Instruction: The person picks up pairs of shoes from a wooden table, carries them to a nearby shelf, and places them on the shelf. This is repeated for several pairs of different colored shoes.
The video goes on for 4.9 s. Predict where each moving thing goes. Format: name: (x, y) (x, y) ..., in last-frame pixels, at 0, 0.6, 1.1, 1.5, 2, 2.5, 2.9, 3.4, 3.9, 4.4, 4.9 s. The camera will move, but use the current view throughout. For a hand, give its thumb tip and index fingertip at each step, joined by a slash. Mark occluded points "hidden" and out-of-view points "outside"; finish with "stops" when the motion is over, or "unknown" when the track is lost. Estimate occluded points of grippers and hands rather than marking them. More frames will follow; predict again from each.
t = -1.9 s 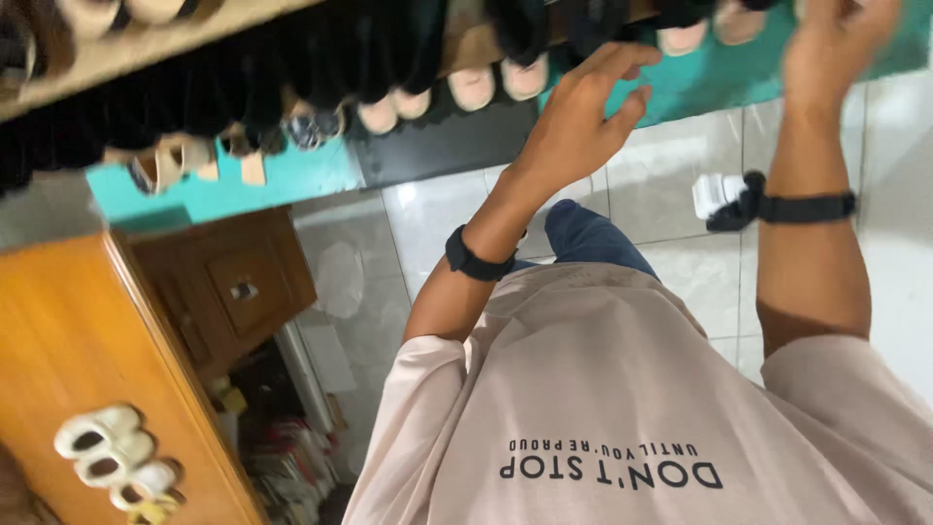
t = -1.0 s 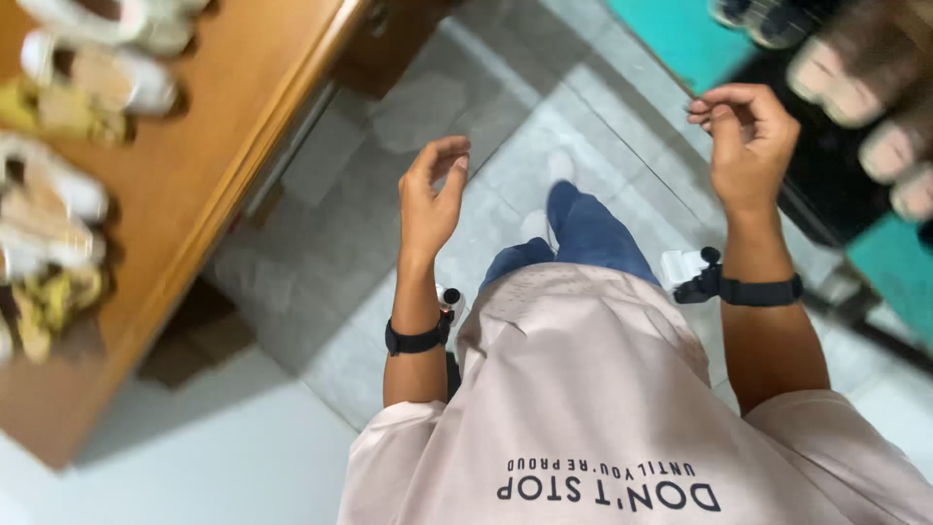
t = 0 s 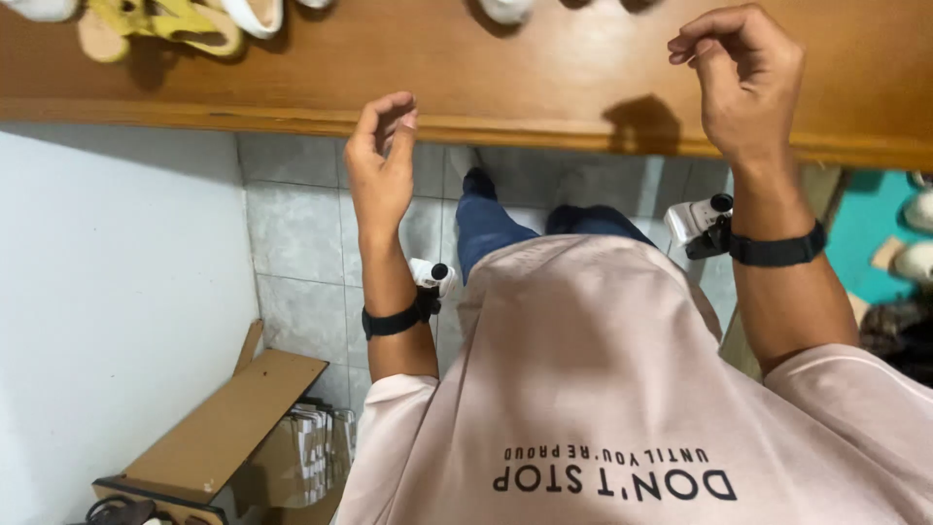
cream ballet flat with bow: (254, 12) outside outside outside outside outside outside outside outside outside (712, 174)
cream ballet flat with bow: (313, 3) (313, 3) (313, 3) outside outside outside outside outside outside outside (741, 252)
left hand: (408, 117)/(408, 100) outside outside outside (302, 26)/(285, 15) (294, 38)/(266, 14) (302, 37)/(266, 10) (307, 41)/(279, 6) (302, 32)/outside (417, 27)/outside (638, 260)/(684, 160)
right hand: (709, 41)/(692, 38) outside outside outside (373, 1)/outside (360, 18)/outside (354, 22)/outside (344, 28)/outside (359, 10)/outside (451, 42)/outside (661, 294)/(776, 289)

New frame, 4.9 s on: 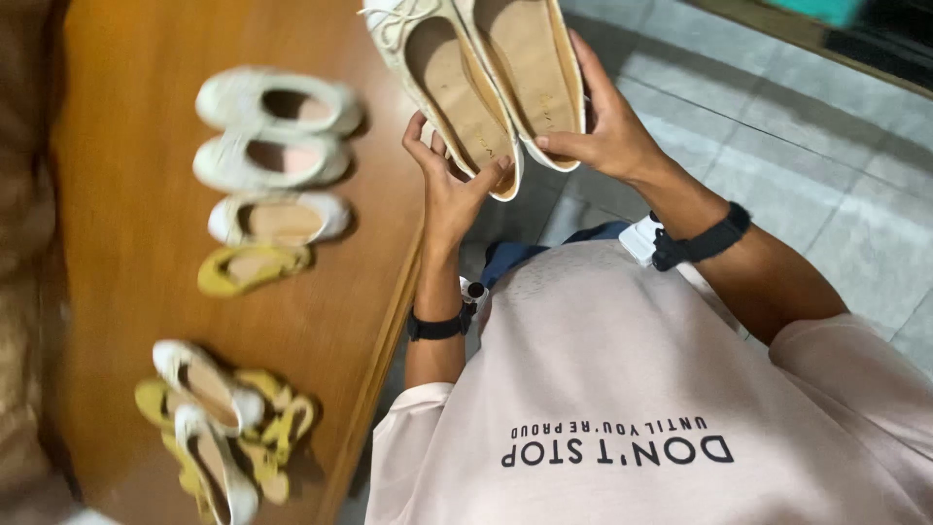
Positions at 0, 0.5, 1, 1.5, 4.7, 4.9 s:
cream ballet flat with bow: (448, 85) outside outside outside hidden hidden
cream ballet flat with bow: (528, 61) outside outside outside hidden hidden
left hand: (504, 160)/(425, 110) (836, 102)/outside outside outside unknown
right hand: (540, 145)/(568, 33) outside outside outside unknown

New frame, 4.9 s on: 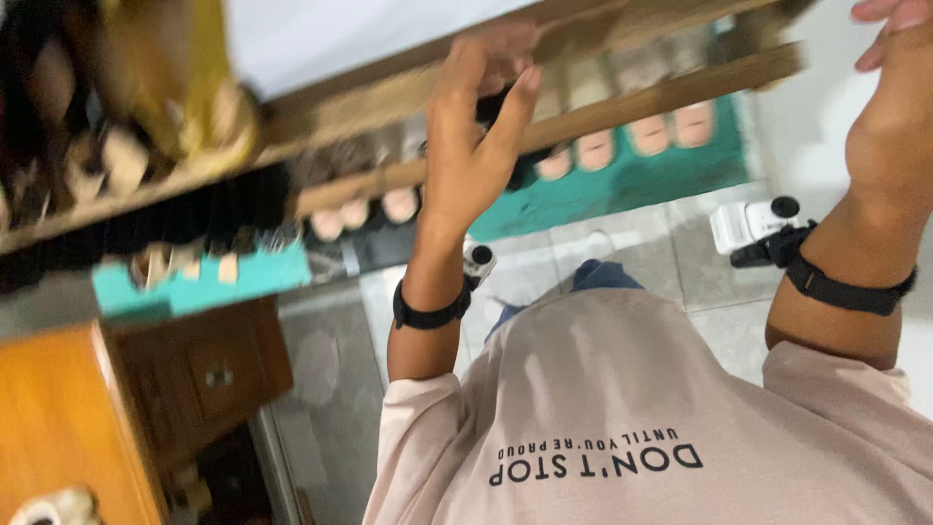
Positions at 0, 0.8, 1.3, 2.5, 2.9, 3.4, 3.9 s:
left hand: (531, 74)/(519, 33) outside/(202, 515) outside outside outside outside outside
right hand: (910, 43)/(858, 51) (246, 350)/(240, 347) (119, 440)/(116, 434) outside outside outside outside

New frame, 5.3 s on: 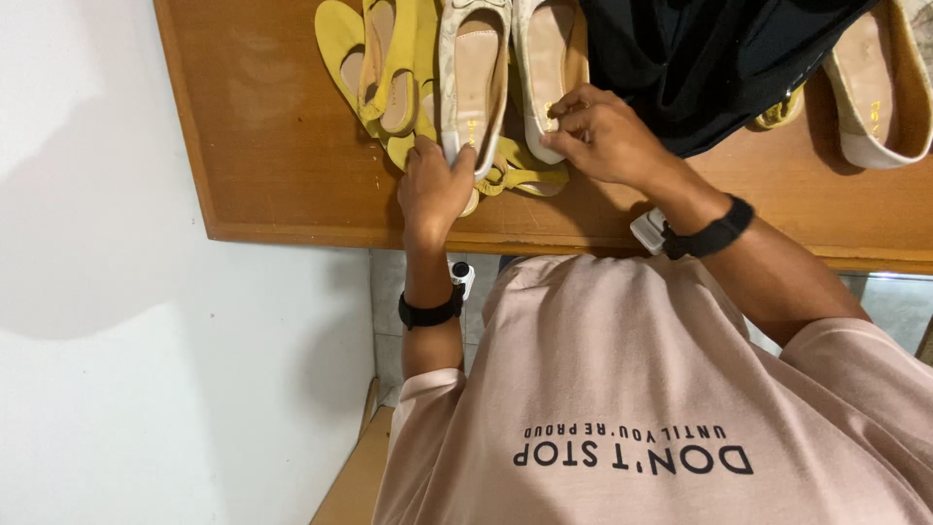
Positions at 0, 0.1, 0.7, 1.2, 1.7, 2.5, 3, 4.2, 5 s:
cream patterned ballet flat with bow: (475, 76) (477, 76) (482, 75) (458, 74) (513, 78) (843, 156) outside outside outside
cream patterned ballet flat with bow: (551, 66) (551, 67) (548, 75) (528, 60) (596, 84) (874, 197) outside outside outside
left hand: (466, 146)/(434, 147) (479, 143)/(442, 149) (493, 130)/(461, 138) (485, 150)/(468, 130) (546, 161)/(496, 105) (806, 247)/(835, 206) (925, 329)/outside outside outside
right hand: (545, 141)/(559, 141) (554, 124)/(571, 130) (556, 155)/(594, 51) (564, 116)/(567, 45) (611, 135)/(655, 55) outside outside outside outside

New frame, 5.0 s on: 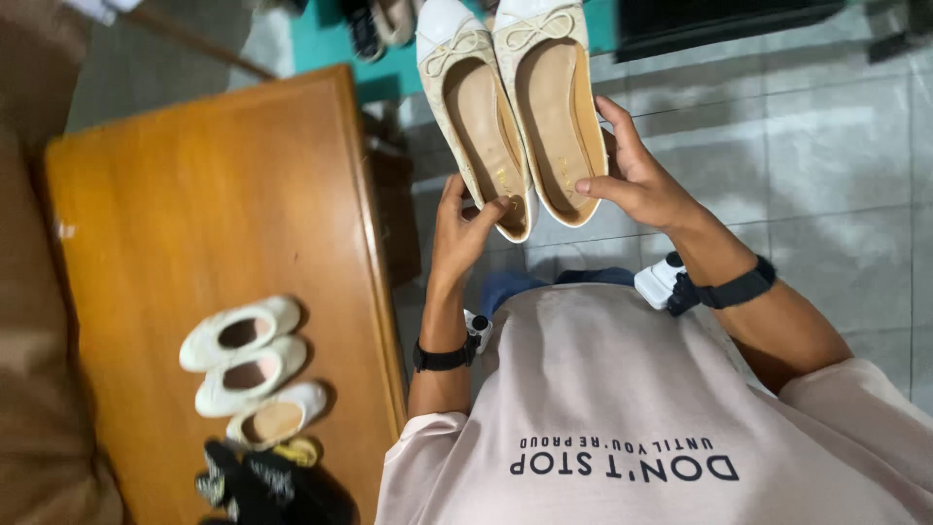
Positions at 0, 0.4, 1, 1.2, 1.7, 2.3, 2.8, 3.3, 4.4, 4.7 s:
cream patterned ballet flat with bow: (474, 117) outside outside outside outside outside outside outside hidden hidden
cream patterned ballet flat with bow: (551, 105) outside outside outside outside outside outside outside hidden hidden
left hand: (501, 202)/(491, 178) (646, 93)/(634, 82) outside outside outside outside outside outside (533, 120)/(518, 112) (446, 304)/(435, 299)
right hand: (581, 184)/(593, 95) (741, 91)/(782, 3) outside outside outside outside outside outside outside (479, 129)/(471, 133)

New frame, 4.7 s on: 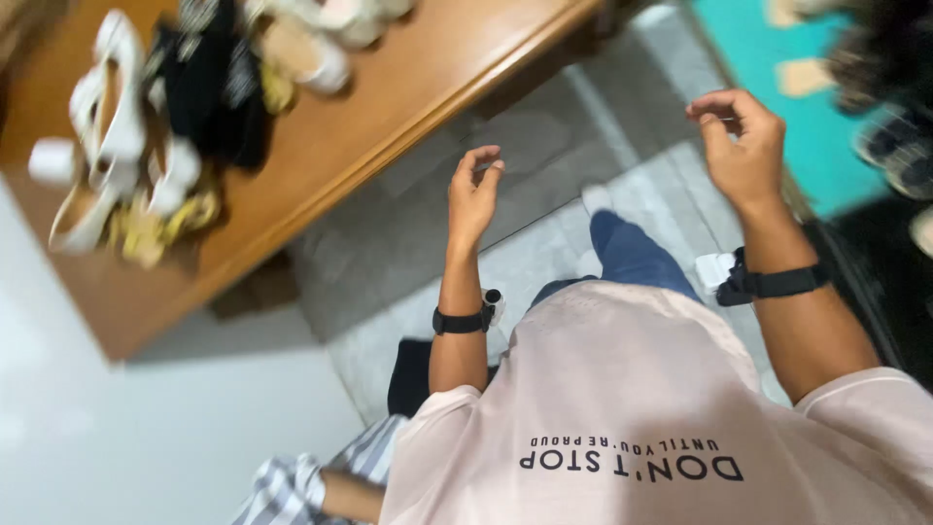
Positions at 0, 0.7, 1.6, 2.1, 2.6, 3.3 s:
white quilted ballet flat: (90, 114) (90, 114) (90, 114) (76, 137) (94, 135) (87, 108)
white quilted ballet flat: (121, 85) (121, 85) (121, 85) (141, 104) (130, 110) (107, 78)
left hand: (500, 164)/(499, 150) (263, 164)/(263, 157) (69, 191)/(63, 187) (90, 151)/(85, 156) (97, 148)/(102, 155) (122, 154)/(114, 148)
right hand: (709, 112)/(702, 105) outside (118, 80)/(103, 74) (142, 102)/(144, 66) (143, 100)/(114, 53) (130, 100)/(117, 65)

